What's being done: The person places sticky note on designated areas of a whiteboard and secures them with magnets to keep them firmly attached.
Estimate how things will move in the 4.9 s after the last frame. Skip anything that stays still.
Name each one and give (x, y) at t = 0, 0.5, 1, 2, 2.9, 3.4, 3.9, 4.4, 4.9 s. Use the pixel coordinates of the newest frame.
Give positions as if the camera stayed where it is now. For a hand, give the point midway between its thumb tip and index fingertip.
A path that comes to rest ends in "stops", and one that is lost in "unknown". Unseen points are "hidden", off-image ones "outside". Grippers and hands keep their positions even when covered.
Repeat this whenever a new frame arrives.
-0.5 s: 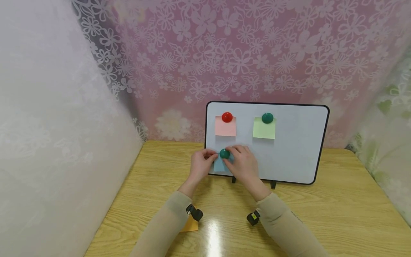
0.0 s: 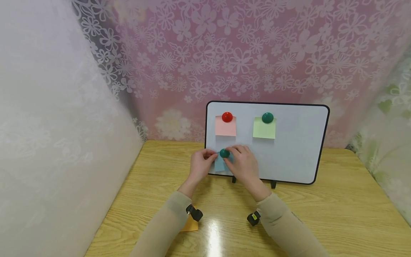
left hand: (222, 154) (219, 156) (216, 160) (218, 175) (210, 196) (204, 204) (203, 208) stops
right hand: (229, 155) (232, 157) (234, 160) (243, 179) (270, 210) (289, 225) (299, 236) (298, 242) (299, 241)

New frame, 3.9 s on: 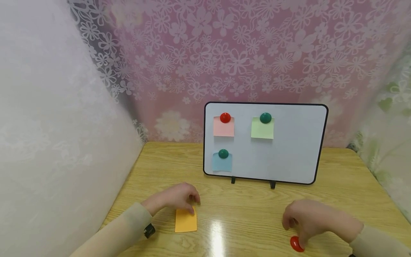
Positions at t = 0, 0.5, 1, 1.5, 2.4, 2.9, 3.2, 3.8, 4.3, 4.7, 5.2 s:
orange sticky note: (186, 219) (186, 219) (187, 218) (187, 219) (188, 219) (191, 218) (191, 219) (192, 219) (194, 216) (196, 213) (199, 209)
red round magnet: (297, 243) (297, 243) (296, 242) (295, 240) (294, 240) (295, 239) (294, 237) (287, 232) (282, 227) (276, 223) (271, 219)
left hand: (201, 208) (201, 208) (201, 208) (200, 209) (199, 207) (199, 206) (200, 205) (200, 205) (200, 202) (200, 200) (201, 197)
right hand: (298, 237) (297, 242) (297, 242) (300, 238) (298, 237) (298, 236) (297, 236) (290, 231) (284, 226) (278, 223) (273, 218)

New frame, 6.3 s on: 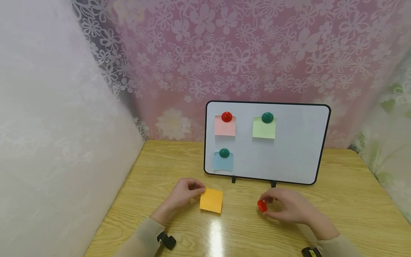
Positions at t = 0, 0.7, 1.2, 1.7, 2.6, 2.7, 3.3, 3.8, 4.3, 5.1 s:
orange sticky note: (211, 200) (219, 195) (229, 194) (238, 196) (250, 193) (252, 194) (256, 190) (257, 182) (258, 177) (258, 173)
red round magnet: (262, 206) (259, 201) (261, 196) (264, 191) (270, 184) (270, 183) (272, 177) (270, 172) (268, 170) (266, 167)
left hand: (210, 188) (217, 184) (227, 183) (235, 185) (246, 183) (248, 184) (253, 180) (255, 173) (256, 169) (257, 164)
right hand: (265, 207) (262, 201) (265, 197) (268, 193) (273, 186) (274, 185) (275, 179) (273, 175) (272, 172) (271, 169)

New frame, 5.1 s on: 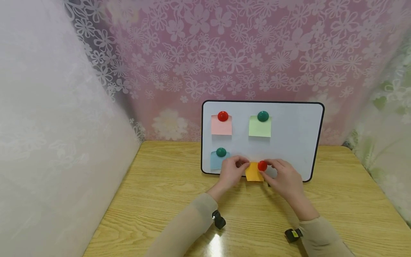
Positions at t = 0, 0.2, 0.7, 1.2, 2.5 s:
red round magnet: (263, 166) (262, 165) (262, 163) (261, 162) (260, 157)
right hand: (267, 167) (267, 166) (266, 164) (266, 162) (265, 158)

